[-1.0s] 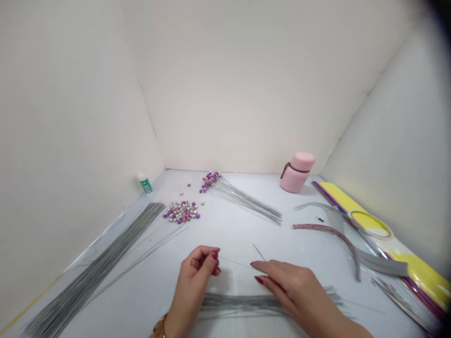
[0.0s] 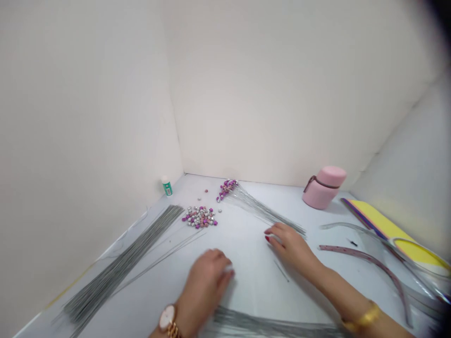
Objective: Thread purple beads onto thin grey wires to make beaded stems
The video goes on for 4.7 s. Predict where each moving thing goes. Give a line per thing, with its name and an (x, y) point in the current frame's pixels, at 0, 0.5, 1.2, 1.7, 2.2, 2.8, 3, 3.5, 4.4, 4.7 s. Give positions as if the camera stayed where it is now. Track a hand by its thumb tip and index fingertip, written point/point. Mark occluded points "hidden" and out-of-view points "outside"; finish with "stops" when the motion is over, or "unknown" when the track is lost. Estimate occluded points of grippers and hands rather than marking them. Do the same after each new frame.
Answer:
short metal needle: (281, 270) (281, 270) (281, 271) (278, 273) (279, 276) (274, 292) (274, 292) (272, 294) (270, 296) (272, 299)
purple bead: hidden hidden hidden (245, 257) (257, 270) (262, 281) (262, 282) (264, 285) (265, 291) (268, 296)
left hand: (229, 273)/(232, 267) (182, 242)/(182, 247) (206, 234)/(210, 231) (248, 256)/(248, 250) (255, 267)/(257, 264) (262, 279)/(267, 279) (261, 280)/(267, 280) (265, 282)/(270, 284) (270, 291)/(274, 298) (273, 296)/(277, 305)
right hand: (272, 236)/(266, 234) (291, 271)/(283, 265) (287, 275)/(287, 282) (294, 278)/(287, 282) (290, 284)/(281, 286) (279, 296)/(272, 302) (279, 296)/(269, 300) (281, 300)/(270, 305) (280, 306)/(271, 316) (278, 308)/(270, 320)

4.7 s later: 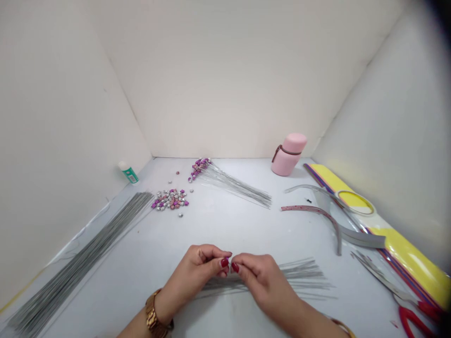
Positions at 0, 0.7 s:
short metal needle: (231, 263) (230, 254)
purple bead: (227, 261) (223, 251)
left hand: (231, 261)/(235, 267) (226, 248)/(229, 254)
right hand: (237, 268)/(231, 279) (236, 257)/(232, 264)

